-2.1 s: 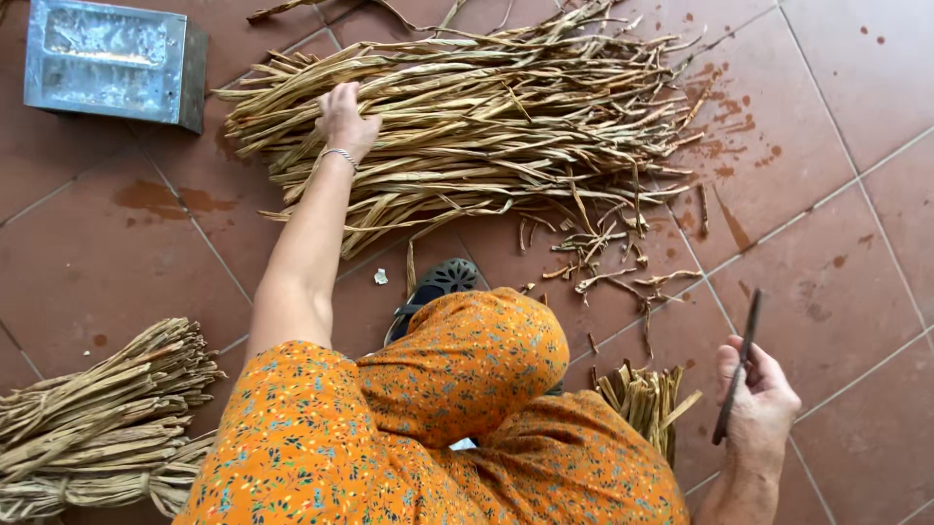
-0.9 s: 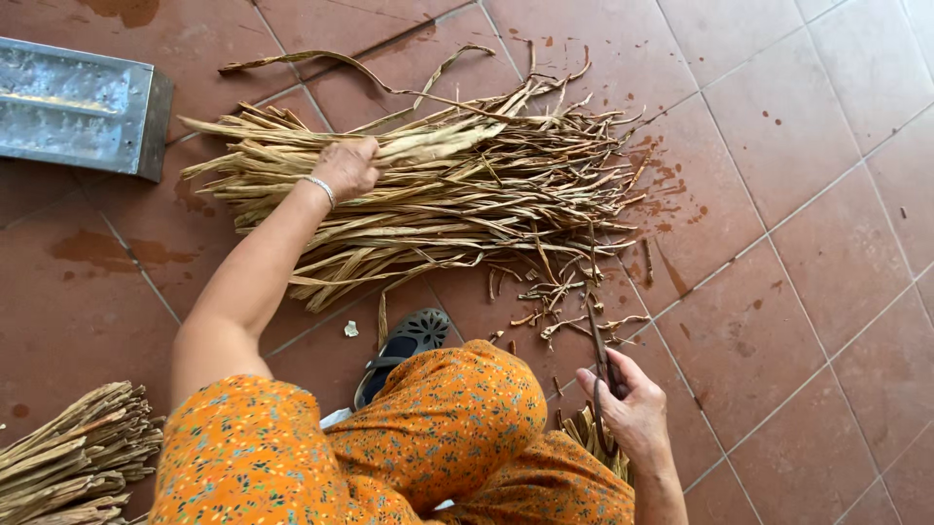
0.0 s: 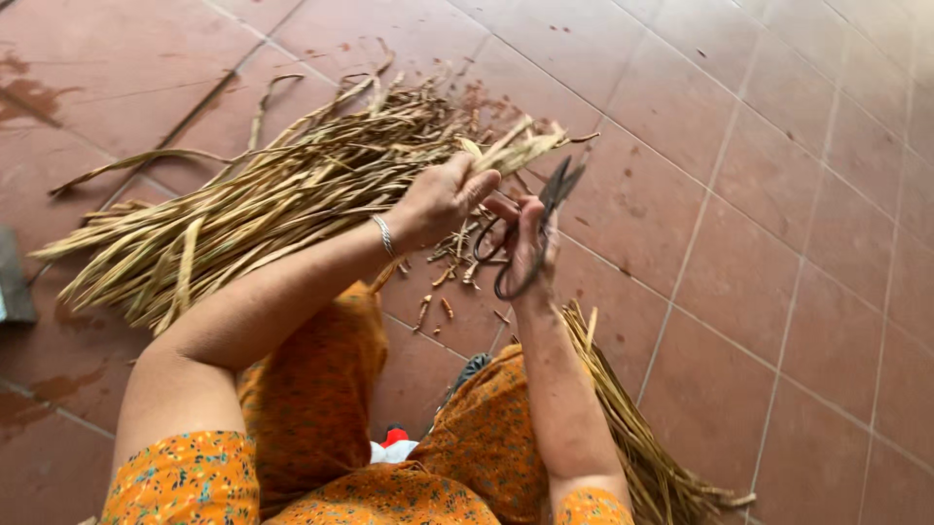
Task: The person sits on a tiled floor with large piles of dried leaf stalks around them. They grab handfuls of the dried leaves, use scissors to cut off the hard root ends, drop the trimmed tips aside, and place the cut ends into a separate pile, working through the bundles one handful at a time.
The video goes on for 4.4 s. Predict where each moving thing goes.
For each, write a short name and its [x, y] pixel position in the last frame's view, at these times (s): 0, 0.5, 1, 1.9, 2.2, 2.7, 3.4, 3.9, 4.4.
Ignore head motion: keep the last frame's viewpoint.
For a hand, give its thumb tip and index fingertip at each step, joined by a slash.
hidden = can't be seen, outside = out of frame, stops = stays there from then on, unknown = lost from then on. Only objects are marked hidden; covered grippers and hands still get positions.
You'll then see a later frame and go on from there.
dark metal scissors: [537, 219] [562, 244] [511, 293] [516, 313] [509, 305] [533, 308] [558, 283] [597, 280] [606, 286]
handful of dried leaf stalks: [445, 190] [537, 259] [485, 226] [506, 251] [498, 243] [499, 222] [514, 243] [516, 249] [518, 268]
left hand: [488, 180]/[476, 182] [532, 275]/[531, 247] [493, 174]/[497, 181] [510, 190]/[540, 197] [517, 193]/[528, 200] [524, 206]/[516, 205] [542, 238]/[535, 240] [543, 248]/[537, 245] [545, 272]/[531, 270]
right hand: [536, 209]/[520, 206] [540, 242]/[549, 233] [489, 298]/[497, 278] [481, 329]/[485, 301] [482, 317]/[487, 301] [514, 300]/[515, 284] [568, 273]/[535, 280] [617, 272]/[573, 268] [624, 275]/[581, 275]

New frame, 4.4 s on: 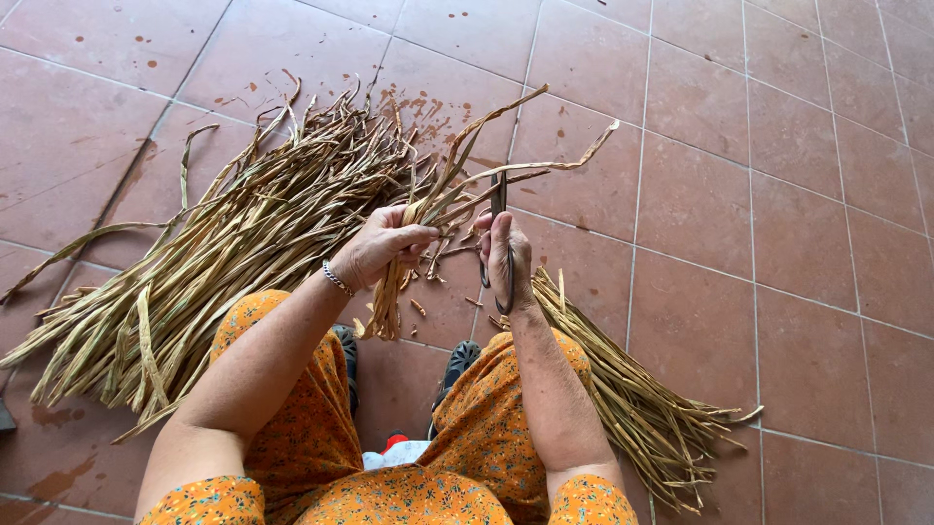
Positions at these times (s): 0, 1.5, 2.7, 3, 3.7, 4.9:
dark metal scissors: [499, 230] [538, 235] [498, 243] [496, 241] [522, 225] [487, 253]
right hand: [507, 215]/[479, 227] [537, 233]/[518, 222] [483, 227]/[489, 223] [488, 231]/[484, 242] [526, 211]/[500, 224] [477, 238]/[481, 241]

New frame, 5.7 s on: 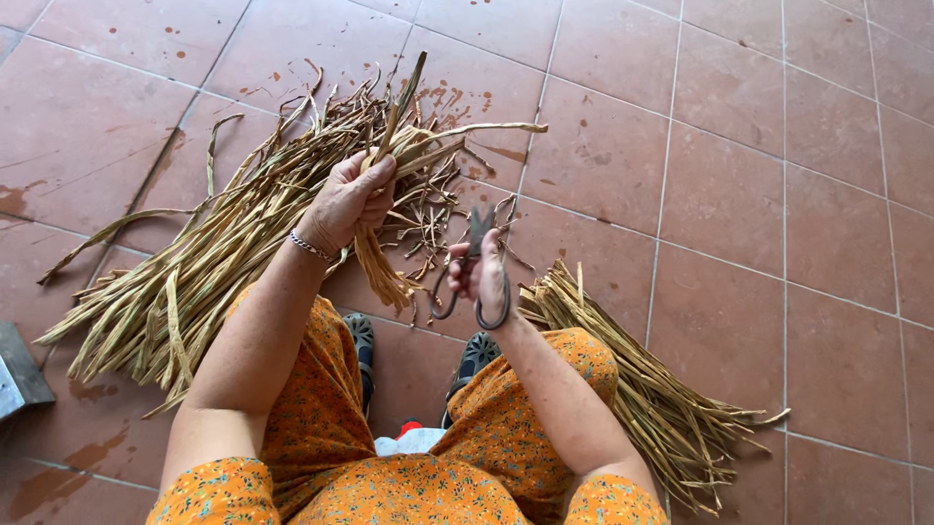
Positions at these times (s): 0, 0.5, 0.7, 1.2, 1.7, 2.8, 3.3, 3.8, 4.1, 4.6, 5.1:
dark metal scissors: [474, 255] [479, 246] [503, 229] [538, 219] [553, 226] [513, 237] [520, 245] [495, 265] [479, 294] [440, 389] [507, 237]
handful of dried leaf stalks: [372, 182] [370, 193] [349, 188] [327, 176] [324, 176] [493, 212] [522, 204] [400, 164] [377, 165] [350, 163] [425, 213]
left hand: [388, 161]/[383, 176] [366, 184]/[384, 200] [335, 181]/[370, 192] [302, 167]/[299, 196] [313, 144]/[342, 166] [458, 190]/[464, 176] [442, 197]/[481, 216] [371, 101]/[378, 106] [337, 88]/[345, 93] [361, 115]/[358, 113] [454, 197]/[449, 186]
right hand: [502, 233]/[456, 252] [515, 223]/[458, 229] [538, 215]/[484, 213] [550, 218]/[515, 216] [574, 213]/[533, 230] [488, 221]/[489, 229] [520, 205]/[513, 210] [502, 235]/[494, 244] [482, 264]/[474, 276] [421, 407]/[435, 391] [508, 234]/[489, 217]

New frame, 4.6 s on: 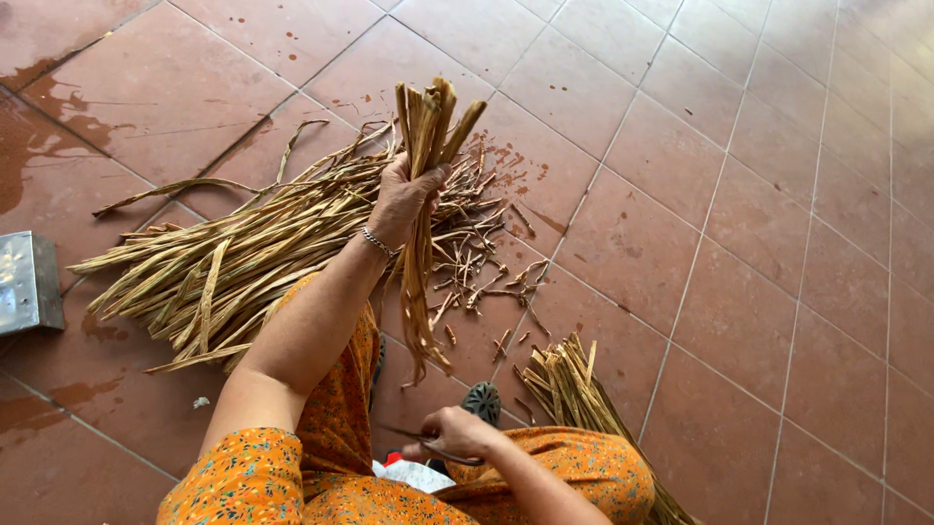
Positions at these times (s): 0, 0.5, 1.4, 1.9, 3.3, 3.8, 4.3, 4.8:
dark metal scissors: [430, 442] [544, 313] [564, 311] [568, 302] [552, 306] [560, 301] [559, 303] [581, 296]
handful of dried leaf stalks: [420, 204] [474, 269] [488, 290] [501, 299] [488, 284] stops
left hand: [446, 167]/[442, 164] [506, 263]/[503, 251] [517, 293]/[515, 284] [532, 309]/[528, 287] [521, 279]/[512, 278] [519, 281]/[509, 278] [514, 274]/[505, 277] [518, 281]/[506, 278]
right hand: [408, 456]/[423, 443] [549, 311]/[530, 289] [576, 303]/[542, 310] [540, 284]/[546, 287] [554, 293]/[536, 297] [565, 289]/[542, 295] [570, 293]/[533, 290] [589, 283]/[557, 291]

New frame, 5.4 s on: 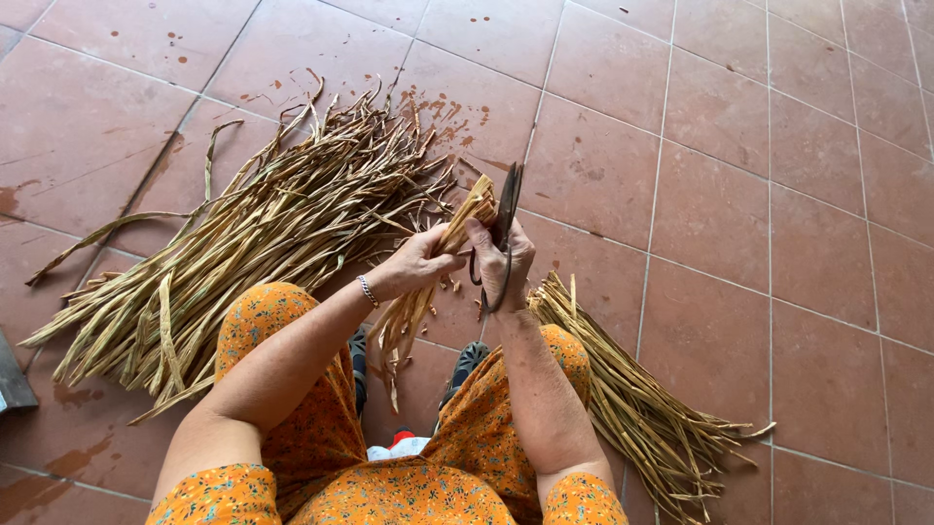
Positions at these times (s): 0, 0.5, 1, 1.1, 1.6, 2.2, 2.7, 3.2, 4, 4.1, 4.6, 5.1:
dark metal scissors: [502, 233] [505, 230] [486, 240] [486, 239] [495, 233] [493, 232] [508, 223] [507, 224] [483, 241] [482, 241] [477, 244] [474, 242]
handful of dried leaf stalks: [438, 260] [425, 242] [420, 240] [421, 240] [424, 248] [435, 256] [446, 243] [433, 242] [418, 239] [418, 239] [412, 236] [411, 234]
left hand: [463, 260]/[466, 243] [450, 231]/[448, 228] [443, 229]/[441, 233] [445, 230]/[442, 233] [449, 241]/[447, 243] [466, 249]/[469, 227] [457, 236]/[468, 221] [456, 240]/[462, 232] [443, 229]/[442, 226] [444, 230]/[443, 226] [439, 216]/[438, 213] [439, 216]/[440, 209]
right hand: [473, 222]/[476, 218] [490, 215]/[480, 217] [486, 228]/[469, 232] [487, 226]/[468, 238] [512, 215]/[477, 236] [460, 229]/[473, 213] [483, 214]/[481, 215] [480, 214]/[479, 218] [482, 225]/[465, 239] [481, 225]/[465, 241] [482, 230]/[455, 237] [484, 226]/[458, 248]

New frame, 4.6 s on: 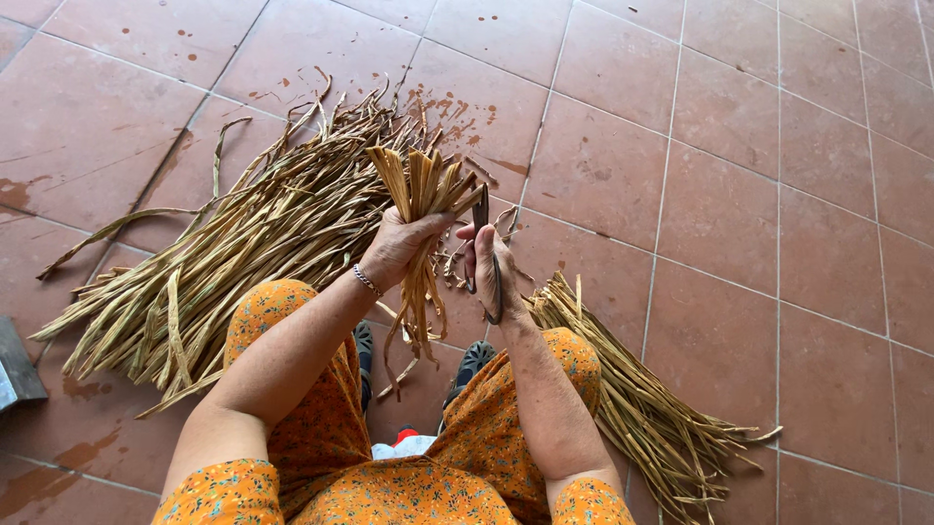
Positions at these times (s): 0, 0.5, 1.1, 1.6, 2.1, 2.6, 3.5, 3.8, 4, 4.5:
dark metal scissors: [485, 245] [482, 243] [522, 224] [494, 230] [549, 230] [483, 268] [793, 431] [931, 424] [708, 328] [604, 316]
handful of dried leaf stalks: [419, 236] [418, 234] [426, 238] [438, 254] [437, 251] [455, 244] [698, 342] [823, 353] [751, 363] [642, 356]
left hand: [446, 216]/[446, 213] [446, 216]/[448, 209] [454, 223]/[455, 221] [475, 251]/[468, 229] [465, 249]/[466, 243] [472, 216]/[476, 215] [444, 269]/[436, 215] [474, 257]/[470, 218] [485, 249]/[484, 211] [500, 230]/[500, 192]
right hand: [490, 230]/[462, 238] [492, 227]/[465, 248] [522, 211]/[498, 227] [458, 224]/[474, 222] [522, 214]/[526, 216] [447, 276]/[462, 245] [781, 366]/[786, 361] [900, 394]/[919, 397] [715, 334]/[720, 335] [599, 318]/[607, 310]

